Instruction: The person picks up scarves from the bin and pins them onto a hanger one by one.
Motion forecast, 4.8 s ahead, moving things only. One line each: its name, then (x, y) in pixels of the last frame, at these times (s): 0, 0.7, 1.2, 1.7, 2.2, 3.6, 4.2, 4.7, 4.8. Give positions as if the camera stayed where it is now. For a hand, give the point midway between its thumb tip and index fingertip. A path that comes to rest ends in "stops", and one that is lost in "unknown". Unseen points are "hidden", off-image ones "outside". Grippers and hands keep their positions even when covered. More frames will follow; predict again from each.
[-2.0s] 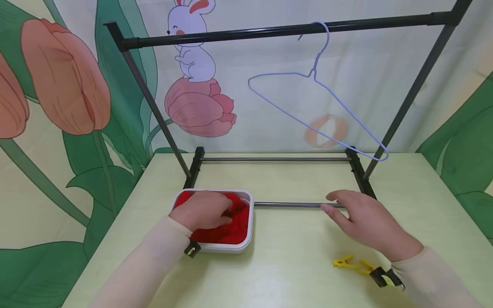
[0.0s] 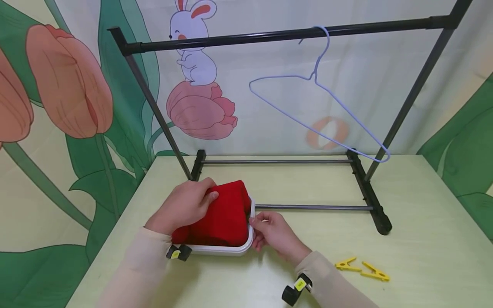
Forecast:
red fringed scarf: (218, 215) (215, 188) (215, 186) (217, 184) (223, 174) (271, 174) (267, 184) stops
light blue wire hanger: (318, 103) (318, 103) (318, 103) (317, 102) (318, 94) (291, 135) (282, 141) stops
left hand: (219, 193) (209, 157) (211, 149) (212, 148) (219, 129) (273, 129) (277, 139) (270, 156) (269, 170)
right hand: (250, 219) (253, 217) (313, 180) (353, 138) (354, 137) (337, 180) (330, 187) stops

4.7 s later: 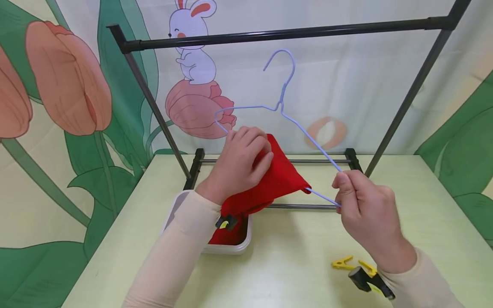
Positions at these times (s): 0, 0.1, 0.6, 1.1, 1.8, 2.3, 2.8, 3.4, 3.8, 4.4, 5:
red fringed scarf: (266, 181) (264, 181) (254, 172) (257, 179) (270, 181) (276, 207) (268, 200) stops
left hand: (268, 155) (267, 168) (267, 189) (264, 164) (315, 152) (319, 173) (245, 150) (251, 173) (256, 178) (244, 162) (249, 175)

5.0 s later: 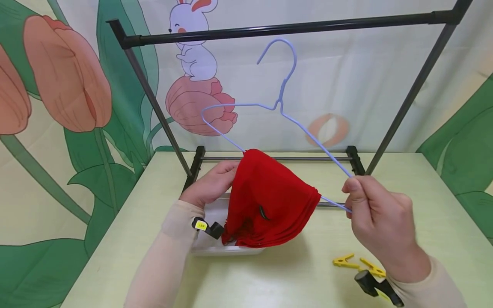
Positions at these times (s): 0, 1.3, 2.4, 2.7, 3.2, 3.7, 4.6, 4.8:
red fringed scarf: (268, 200) (256, 189) (259, 179) (264, 195) (278, 195) (288, 208) (287, 209) (285, 212)
light blue wire hanger: (278, 134) (278, 135) (276, 137) (266, 140) (275, 130) (278, 127) (275, 131) (273, 136)
left hand: (250, 173) (238, 137) (265, 185) (273, 165) (311, 201) (250, 164) (263, 187) (263, 184)
right hand: (338, 185) (336, 187) (331, 185) (323, 184) (326, 176) (335, 177) stops

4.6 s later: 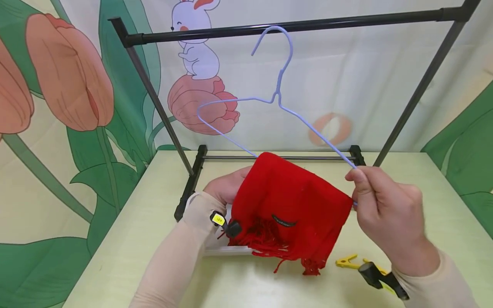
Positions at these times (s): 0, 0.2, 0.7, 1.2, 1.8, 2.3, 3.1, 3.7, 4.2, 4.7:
red fringed scarf: (290, 210) (287, 212) (276, 195) (278, 195) (254, 176) (266, 185) (263, 186) (264, 192) (265, 196) (290, 216)
light blue wire hanger: (277, 130) (276, 136) (276, 129) (270, 143) (282, 127) (281, 127) (275, 134) (276, 137) (270, 141) (263, 138)
left hand: (266, 187) (265, 184) (241, 160) (255, 149) (226, 121) (240, 138) (243, 139) (252, 145) (272, 170) (295, 176)
right hand: (342, 176) (341, 178) (343, 181) (338, 184) (348, 181) (347, 181) (340, 183) (345, 183) (340, 183) (329, 177)

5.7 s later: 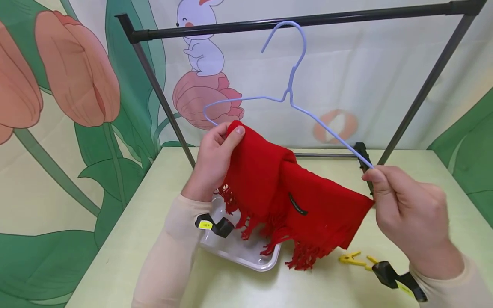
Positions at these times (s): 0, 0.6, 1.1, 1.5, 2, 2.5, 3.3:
red fringed scarf: (291, 193) (289, 184) (298, 190) (298, 192) (305, 199) (300, 196) (298, 195)
light blue wire hanger: (289, 127) (307, 119) (301, 120) (297, 126) (293, 123) (296, 129) (295, 128)
left hand: (245, 132) (220, 123) (271, 145) (291, 155) (296, 163) (281, 162) (325, 181)
right hand: (359, 176) (383, 169) (374, 169) (374, 172) (370, 169) (378, 169) (374, 170)

